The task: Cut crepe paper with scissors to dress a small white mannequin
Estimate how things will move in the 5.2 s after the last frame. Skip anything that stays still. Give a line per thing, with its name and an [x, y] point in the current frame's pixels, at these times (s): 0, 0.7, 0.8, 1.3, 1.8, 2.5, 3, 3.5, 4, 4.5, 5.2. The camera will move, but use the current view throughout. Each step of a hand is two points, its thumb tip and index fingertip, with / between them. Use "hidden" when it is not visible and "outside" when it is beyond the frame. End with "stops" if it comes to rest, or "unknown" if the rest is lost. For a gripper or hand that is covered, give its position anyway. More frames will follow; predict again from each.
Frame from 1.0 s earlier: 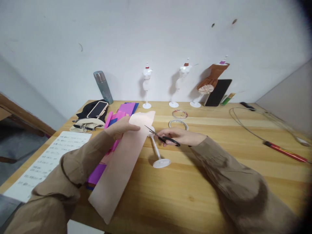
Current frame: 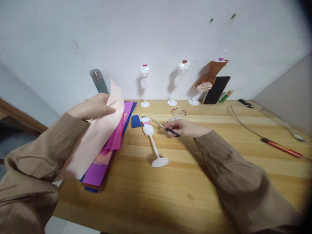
pale pink crepe paper sheet: [95, 135] [101, 137] stops
small blue crepe paper piece: [136, 122] [136, 122] [138, 123] [146, 116] [152, 115] [162, 120] [161, 119] [159, 122] [159, 124] [159, 124] [156, 124]
small white mannequin with pink band: [152, 138] [152, 138] [152, 138] [152, 138] [155, 145] stops
left hand: [115, 113]/[115, 108] [136, 120]/[140, 120] [137, 121]/[141, 121] [144, 118]/[146, 115] [155, 122]/[154, 116] [159, 120]/[159, 122] [159, 120]/[154, 121] [161, 118]/[165, 119] [158, 117]/[167, 120] [160, 119]/[164, 122] [163, 121]/[164, 121]
right hand: [166, 134]/[165, 134] [170, 133]/[171, 132] [171, 133]/[172, 132] [166, 130]/[169, 133] [150, 149]/[162, 152] [163, 120]/[169, 123] [164, 117]/[168, 121] [159, 123]/[166, 122] [158, 127]/[164, 127] [160, 123]/[165, 128] [160, 122]/[165, 126]

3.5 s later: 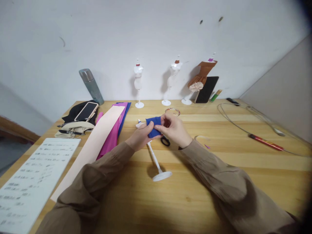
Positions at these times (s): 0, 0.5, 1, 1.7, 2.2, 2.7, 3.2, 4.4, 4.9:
pale pink crepe paper sheet: [93, 144] [93, 144] [93, 144] [93, 144] [93, 144] [91, 142] [89, 139] [139, 137] [126, 139]
small blue crepe paper piece: [154, 127] [155, 128] [154, 127] [151, 128] [161, 126] [162, 139] [163, 141] [163, 146] [163, 146]
left hand: [156, 121]/[160, 120] [153, 119]/[162, 121] [155, 121]/[159, 124] [158, 124]/[159, 123] [160, 131]/[158, 129] [122, 122]/[115, 119] [109, 111]/[108, 113] [147, 128]/[147, 122] [136, 119]/[137, 115]
right hand: [154, 125]/[161, 124] [153, 130]/[160, 130] [156, 126]/[160, 130] [155, 124]/[161, 128] [160, 125]/[163, 126] [163, 137]/[156, 133] [163, 138]/[157, 134] [157, 121]/[157, 115] [168, 133]/[172, 132]

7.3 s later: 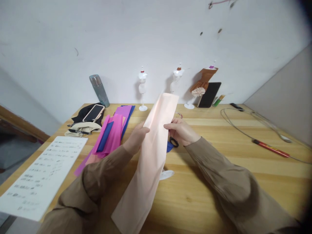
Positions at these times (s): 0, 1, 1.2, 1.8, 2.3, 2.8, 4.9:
pale pink crepe paper sheet: [151, 156] [145, 156] [144, 159] [148, 152] [145, 152] [141, 151] [140, 155]
right hand: [162, 127]/[161, 123] [164, 126]/[163, 118] [161, 128]/[160, 120] [167, 125]/[164, 117] [168, 127]/[163, 117] [162, 123]/[160, 117] [162, 122]/[162, 119]

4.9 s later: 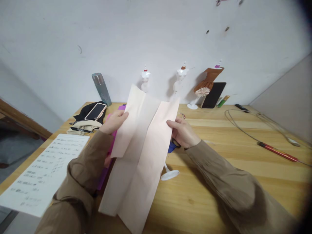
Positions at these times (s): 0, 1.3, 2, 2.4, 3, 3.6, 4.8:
pale pink crepe paper sheet: [141, 155] [149, 155] [144, 156] [146, 157] [145, 157] [144, 156] [145, 161]
left hand: [129, 113]/[127, 121] [152, 121]/[157, 121] [142, 119]/[142, 118] [140, 118]/[139, 119] [143, 122]/[142, 117] [144, 124]/[144, 118] [155, 136]/[155, 138]
right hand: [165, 122]/[165, 119] [180, 127]/[175, 120] [163, 126]/[161, 121] [164, 125]/[165, 122] [165, 125]/[164, 121] [164, 126]/[164, 122] [186, 118]/[202, 80]

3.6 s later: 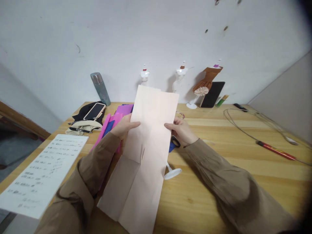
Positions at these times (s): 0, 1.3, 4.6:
pale pink crepe paper sheet: [144, 156] [145, 161] [137, 157]
left hand: [144, 124]/[144, 117] [155, 135]/[154, 138] [105, 134]/[107, 126]
right hand: [163, 126]/[163, 121] [185, 117]/[201, 80] [174, 142]/[174, 142]

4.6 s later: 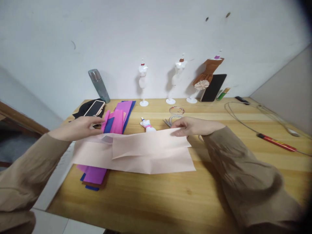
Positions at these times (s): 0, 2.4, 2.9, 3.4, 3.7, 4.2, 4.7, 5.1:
left hand: [105, 131]/[106, 123] [120, 127]/[117, 133] [115, 130]/[114, 134] [130, 145]/[128, 140] [130, 145]/[127, 149] [122, 139]/[122, 142] [117, 146]/[121, 148] [147, 137]/[150, 132]
right hand: [173, 137]/[173, 136] [168, 137]/[170, 137] [166, 135]/[168, 136] [169, 130]/[167, 130] [172, 129]/[171, 128] [166, 154]/[156, 144] [164, 147]/[168, 148] [167, 131]/[166, 128]

